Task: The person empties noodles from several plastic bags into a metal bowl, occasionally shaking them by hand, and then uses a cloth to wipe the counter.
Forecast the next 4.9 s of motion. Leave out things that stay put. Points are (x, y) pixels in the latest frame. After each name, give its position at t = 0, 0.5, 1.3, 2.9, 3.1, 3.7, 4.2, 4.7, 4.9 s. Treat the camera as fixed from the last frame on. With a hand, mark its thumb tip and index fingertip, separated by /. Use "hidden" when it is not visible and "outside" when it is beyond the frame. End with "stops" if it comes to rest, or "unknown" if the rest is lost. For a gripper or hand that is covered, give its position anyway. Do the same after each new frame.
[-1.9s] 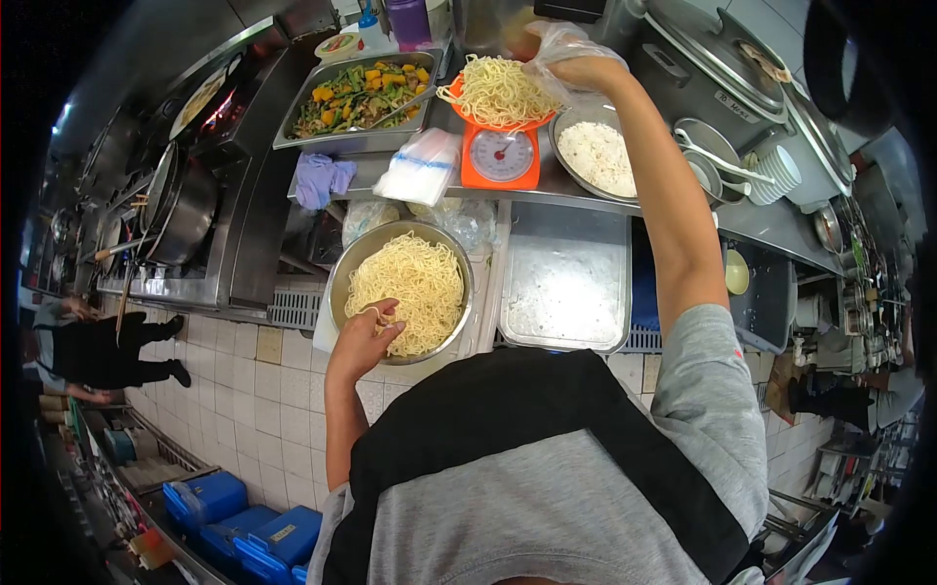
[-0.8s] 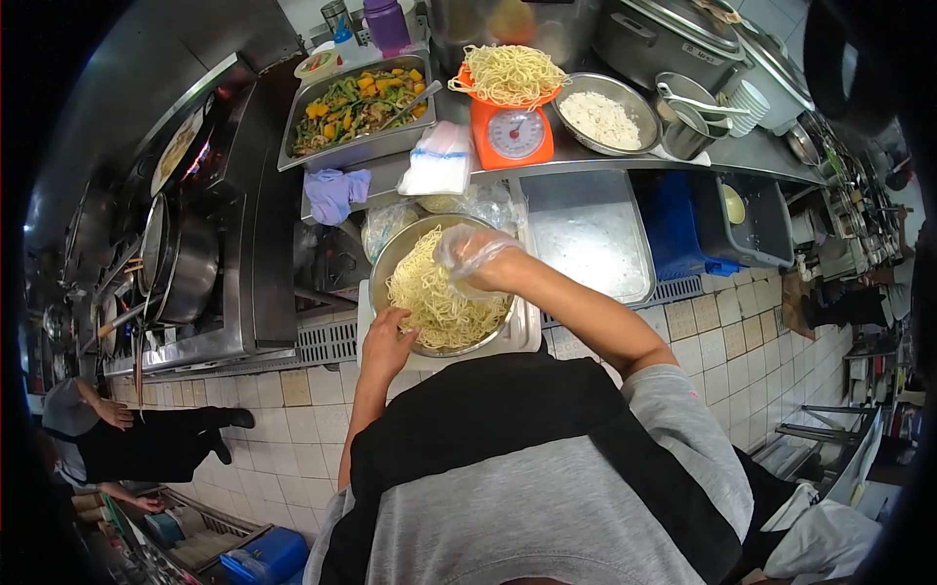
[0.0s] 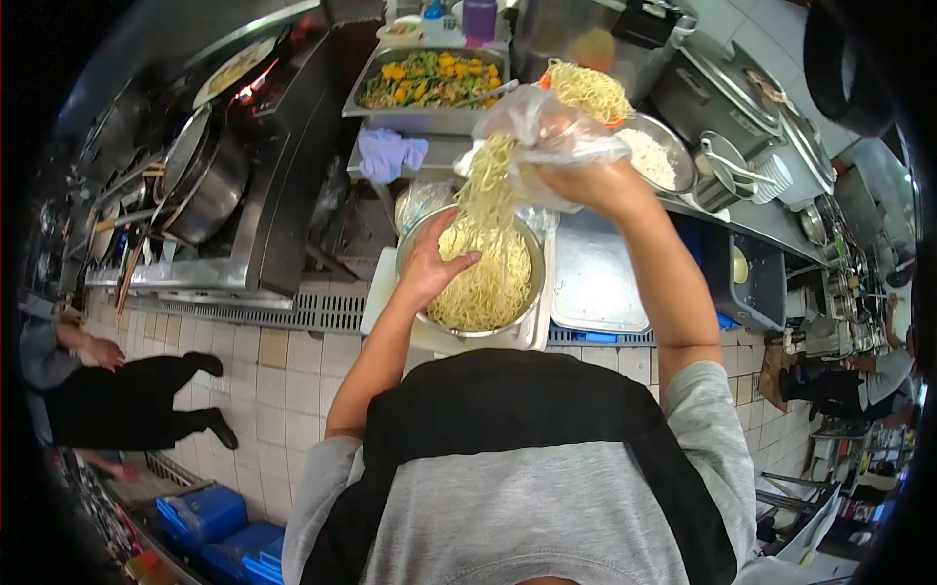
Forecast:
clear plastic bag: (548, 137) (583, 115) (661, 25) hidden hidden (617, 62) (631, 78) (587, 78) (634, 53)
portion of yellow noodles: (490, 183) (515, 157) (554, 50) hidden (608, 30) (588, 89) stops
left hand: (474, 255)/(456, 219) (449, 281)/(441, 274) (497, 243)/(497, 225) unknown
right hand: (521, 151)/(507, 127) (549, 125)/(533, 105) outside unknown

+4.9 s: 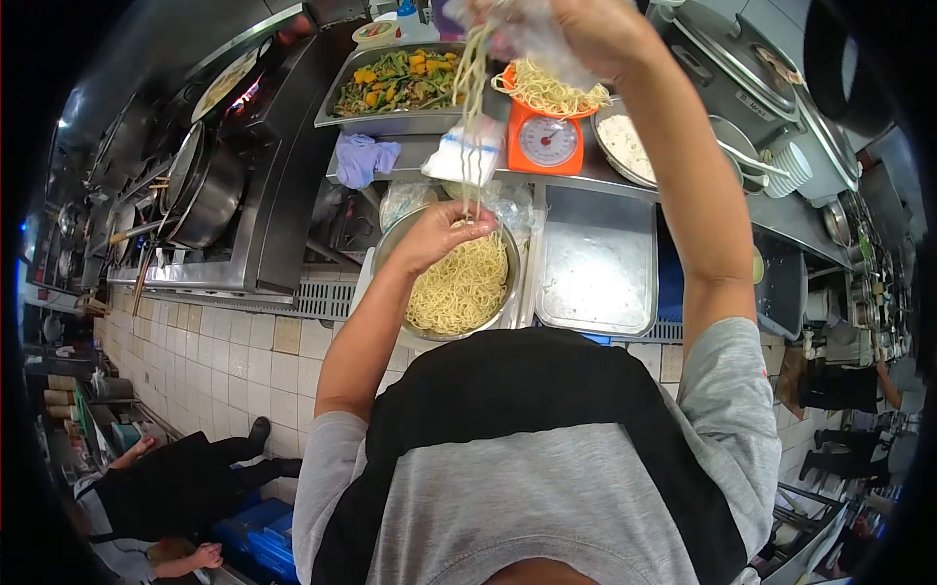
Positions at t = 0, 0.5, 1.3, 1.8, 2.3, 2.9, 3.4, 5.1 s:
clear plastic bag: (534, 32) (643, 2) (599, 44) (475, 263) (468, 253) (458, 183) (474, 86) (600, 7)
left hand: (489, 230)/(491, 222) (508, 47)/(504, 58) (467, 115)/(460, 97) (390, 299)/(378, 276) (391, 292)/(386, 270) (426, 264)/(421, 254) (409, 270)/(405, 255) (575, 1)/(578, 7)
right hand: outside outside (587, 50)/(574, 38) (469, 278)/(467, 272) (445, 254)/(451, 246) (427, 198)/(428, 183) (427, 103)/(445, 89) outside

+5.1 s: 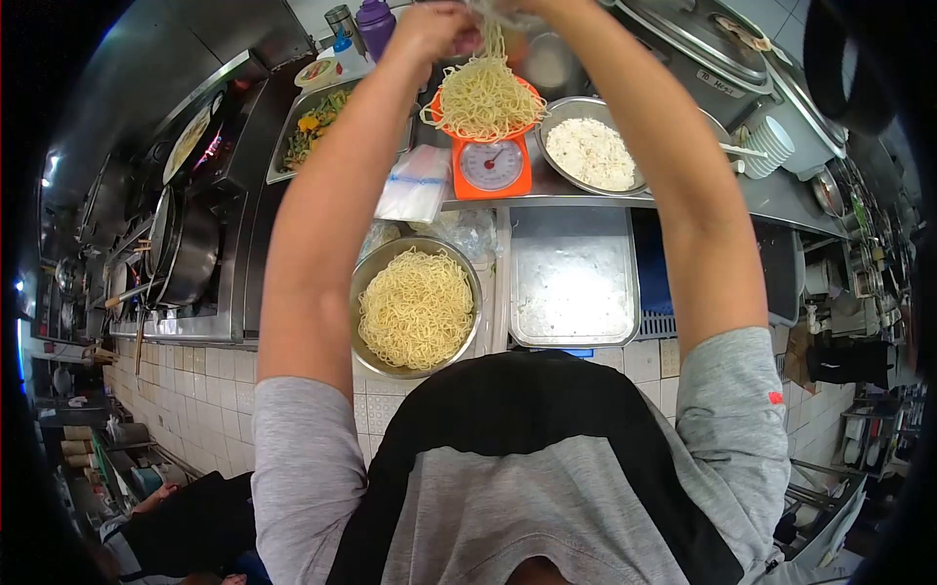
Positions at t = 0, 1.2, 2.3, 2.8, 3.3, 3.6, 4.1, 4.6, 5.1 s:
clear plastic bag: (505, 12) (530, 37) (488, 76) (471, 91) (493, 75) (481, 75) (483, 71) (481, 50) (476, 60)
portion of yellow noodles: (486, 97) (486, 97) hidden (468, 120) (491, 87) (481, 86) (482, 81) (491, 73) (482, 79)
left hand: (478, 12)/(485, 17) (511, 94)/(539, 72) (472, 75)/(483, 65) (450, 94)/(467, 81) (469, 106)/(458, 112) (459, 109)/(457, 113) (463, 115)/(464, 112) (480, 50)/(490, 55) (465, 66)/(465, 52)
right hand: outside (495, 63)/(488, 26) unknown

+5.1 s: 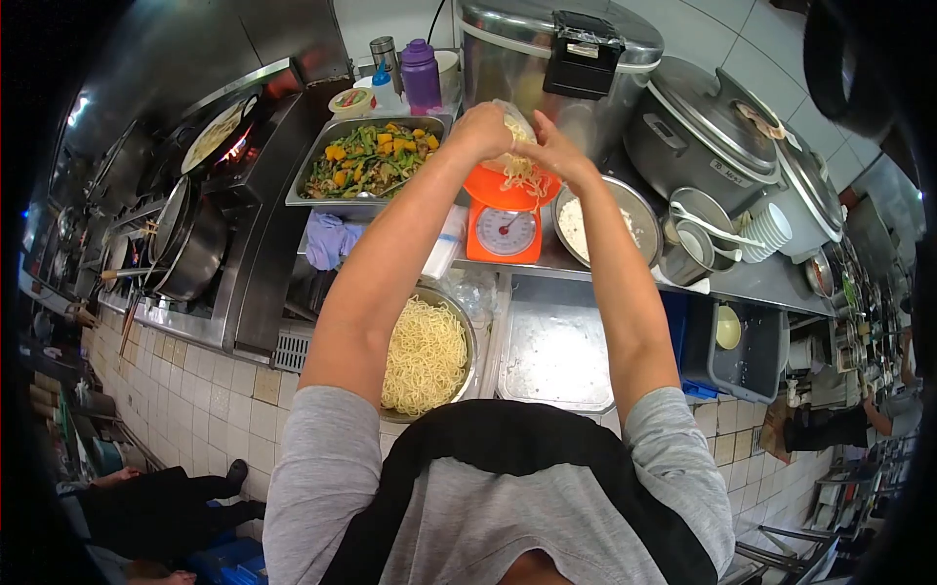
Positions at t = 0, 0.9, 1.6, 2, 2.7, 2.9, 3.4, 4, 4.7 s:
clear plastic bag: (514, 135) (566, 215) (553, 347) (553, 325) (532, 359) (543, 340) (535, 316) stops
portion of yellow noodles: (515, 152) (560, 246) (555, 354) (549, 333) (529, 368) (542, 347) (537, 317) stops
purple cloth: (329, 238) (329, 238) (329, 238) (329, 238) (329, 238) (329, 238) (330, 237) (364, 262) (333, 230)
stack of plastic bags: (445, 244) (445, 244) (445, 244) (445, 244) (445, 244) (445, 244) (445, 244) (445, 244) (424, 241)
left hand: (501, 135)/(503, 120) (574, 202)/(592, 154) (546, 357)/(559, 317) (544, 339)/(556, 301) (527, 349)/(531, 327) (530, 332)/(538, 305) (357, 264)/(347, 251) (340, 274)/(351, 258) (352, 248)/(338, 226)
right hand: (511, 143)/(539, 112) (643, 210)/(642, 196) (570, 344)/(566, 335) (557, 364)/(556, 355) (560, 347)/(558, 349) (570, 326)/(567, 328) (470, 317)/(464, 304) (353, 279)/(352, 271) (408, 260)/(407, 246)

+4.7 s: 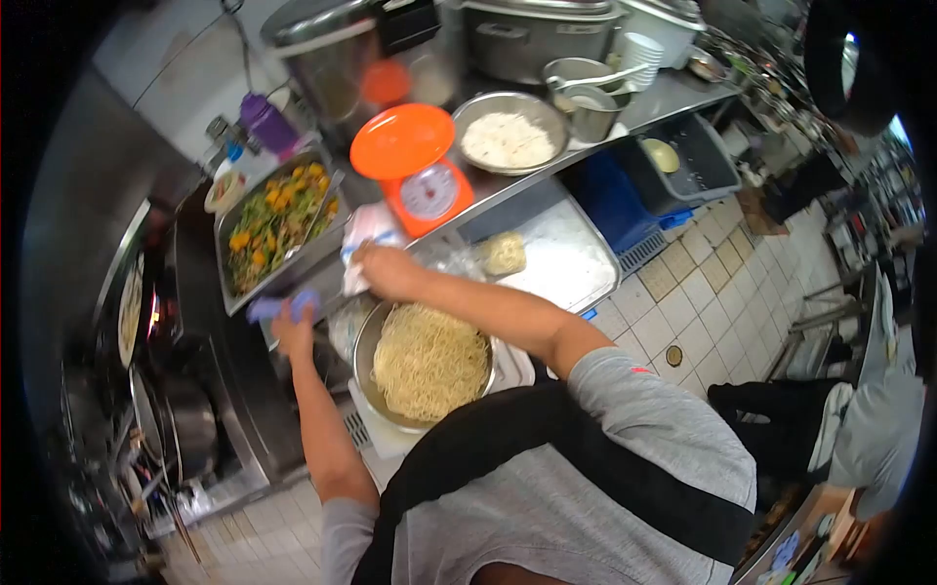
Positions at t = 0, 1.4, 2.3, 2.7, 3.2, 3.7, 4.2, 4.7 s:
clear plastic bag: hidden (445, 274) (436, 377) (433, 393) (426, 390) (405, 373) (431, 389) (444, 348)
left hand: (310, 308)/(285, 300) (387, 247)/(377, 237) (428, 364)/(414, 355) (419, 372)/(419, 368) (417, 370)/(418, 365) (406, 380)/(400, 368) (385, 375)/(393, 371) (457, 357)/(460, 365)
right hand: (367, 275)/(358, 264) (502, 251)/(482, 241) (437, 346)/(448, 348) (428, 375)/(433, 372) (421, 371)/(436, 366) (426, 371)/(411, 356) (440, 355)/(427, 371) (406, 358)/(400, 349)

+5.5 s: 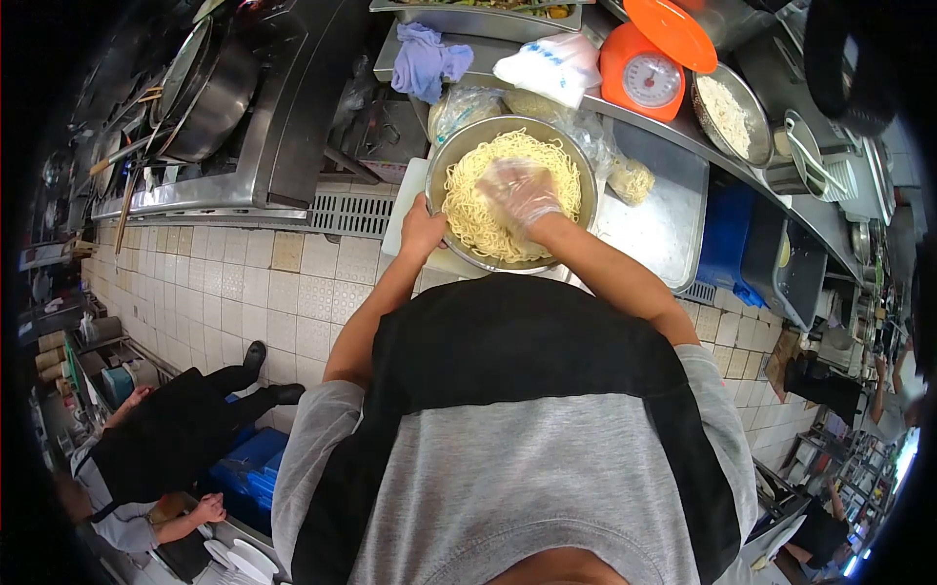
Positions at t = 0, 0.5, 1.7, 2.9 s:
clear plastic bag: (518, 196) (604, 147) hidden hidden
handful of yellow noodles: hidden (539, 132) (671, 40) outside
left hand: (442, 215)/(438, 200) (459, 214)/(449, 197) (532, 205)/(517, 180) (628, 163)/(633, 175)
right hand: (497, 200)/(483, 181) (563, 149)/(553, 116) (700, 14)/outside unknown

